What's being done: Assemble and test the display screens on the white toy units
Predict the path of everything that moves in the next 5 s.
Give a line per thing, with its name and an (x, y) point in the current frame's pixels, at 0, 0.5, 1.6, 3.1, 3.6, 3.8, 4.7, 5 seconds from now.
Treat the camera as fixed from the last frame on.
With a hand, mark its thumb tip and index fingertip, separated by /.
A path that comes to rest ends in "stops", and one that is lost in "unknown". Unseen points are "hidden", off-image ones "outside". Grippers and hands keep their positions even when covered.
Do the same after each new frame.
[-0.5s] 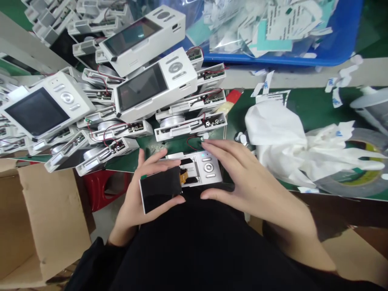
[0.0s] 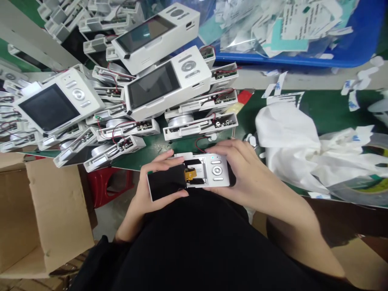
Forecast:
left hand: (189, 195)/(170, 171) (188, 194)/(169, 172) (192, 194)/(174, 167) (191, 202)/(173, 165) (191, 203)/(173, 166) (191, 203)/(173, 166) stops
right hand: (204, 181)/(205, 153) (204, 182)/(205, 155) (216, 179)/(218, 171) (213, 178)/(216, 171) (213, 177)/(216, 171) (213, 177)/(216, 171) (210, 181)/(208, 149) (208, 183)/(206, 153)

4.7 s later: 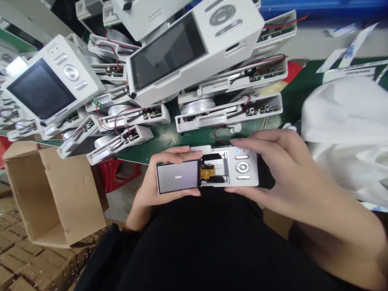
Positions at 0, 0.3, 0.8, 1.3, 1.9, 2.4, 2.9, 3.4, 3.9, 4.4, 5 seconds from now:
black LCD panel with ribbon cable: (178, 176) (179, 177) (183, 179) (259, 188) (270, 188) (260, 186) (252, 165) (252, 165) (252, 165) (257, 165) hidden
left hand: (204, 204)/(185, 165) (203, 202)/(185, 167) (205, 202)/(187, 162) (210, 191)/(207, 161) (202, 174)/(211, 170) (199, 169)/(208, 172) (202, 184)/(196, 158) (204, 184)/(195, 157) (205, 186)/(194, 158) (204, 183)/(200, 161) (201, 180)/(198, 166)
right hand: (230, 184)/(230, 142) (229, 185)/(226, 148) (216, 207)/(215, 159) (227, 207)/(233, 155) (227, 212)/(237, 148) (236, 213)/(237, 149) unknown

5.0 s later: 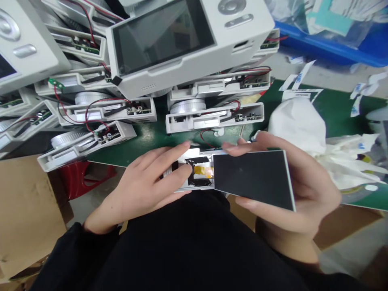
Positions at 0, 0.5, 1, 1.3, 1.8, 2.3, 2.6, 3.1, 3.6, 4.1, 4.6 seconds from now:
white toy camera body: (205, 170) (207, 170) (208, 170) (207, 170) (206, 170) (204, 174) (200, 173) (191, 170) (201, 169) (209, 170) (207, 170)
black LCD panel with ribbon cable: hidden hidden hidden (234, 188) (228, 188) (208, 192) (198, 188) (222, 187) (253, 185) (245, 186) (233, 191)
left hand: (188, 183)/(186, 169) (186, 182)/(187, 171) (187, 181)/(187, 173) (187, 181)/(187, 173) (187, 180)/(192, 171) (192, 189)/(187, 168) (188, 186)/(186, 171) (184, 185)/(184, 168) (180, 171)/(189, 169) (181, 170)/(195, 166) (182, 170)/(193, 166)

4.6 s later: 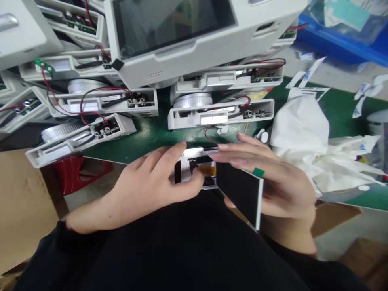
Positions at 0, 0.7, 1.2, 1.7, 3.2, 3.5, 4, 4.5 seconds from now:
white toy camera body: (209, 168) (208, 170) (196, 169) (198, 171) (227, 200) (222, 198) (212, 192) (209, 196)
black LCD panel with ribbon cable: (239, 192) (217, 192) (192, 177) (190, 174) (212, 217) (208, 213) (198, 200) (195, 205)
left hand: (183, 168)/(195, 164) (181, 167)/(195, 164) (181, 184)/(187, 171) (183, 185)/(192, 165) (205, 202)/(197, 177) (198, 194)/(189, 173) (198, 203)/(188, 166) (172, 185)/(181, 164)
right hand: (221, 200)/(224, 154) (207, 192)/(202, 161) (195, 189)/(187, 158) (194, 189)/(185, 157) (212, 195)/(249, 160) (209, 190)/(243, 161) (196, 192)/(231, 153) (194, 196)/(229, 157)

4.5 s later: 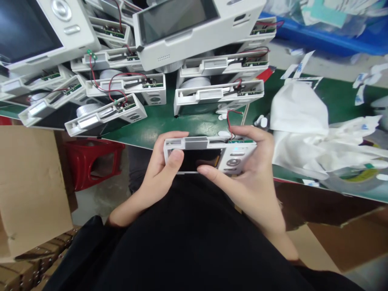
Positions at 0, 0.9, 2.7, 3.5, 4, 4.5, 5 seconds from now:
white toy camera body: (209, 155) (212, 149) (201, 141) stops
black LCD panel with ribbon cable: (196, 160) (198, 153) (191, 141) (189, 143) stops
left hand: (177, 151)/(185, 135) (178, 145)/(182, 128) (187, 166)/(177, 125) unknown
right hand: (197, 166)/(227, 128) (207, 162)/(228, 120) unknown

